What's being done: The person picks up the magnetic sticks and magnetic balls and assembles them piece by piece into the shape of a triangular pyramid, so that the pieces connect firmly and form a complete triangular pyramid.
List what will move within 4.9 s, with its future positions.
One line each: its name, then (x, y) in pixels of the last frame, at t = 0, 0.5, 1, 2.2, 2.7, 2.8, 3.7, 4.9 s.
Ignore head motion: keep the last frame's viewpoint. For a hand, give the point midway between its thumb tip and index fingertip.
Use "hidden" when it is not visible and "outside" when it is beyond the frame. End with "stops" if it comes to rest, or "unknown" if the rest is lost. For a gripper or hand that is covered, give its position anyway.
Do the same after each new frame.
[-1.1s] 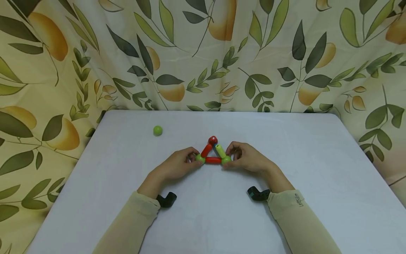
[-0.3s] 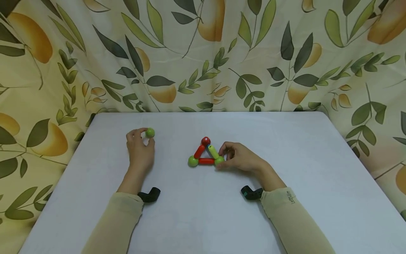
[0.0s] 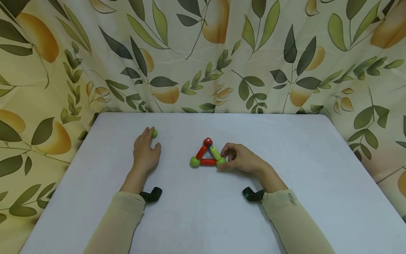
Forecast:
green magnetic ball: (154, 133) (157, 139) (159, 141) (188, 141) (201, 141) (207, 141) (211, 145) (210, 144)
left hand: (163, 135) (164, 139) (167, 140) (197, 143) (210, 143) (215, 143) (219, 147) (218, 148)

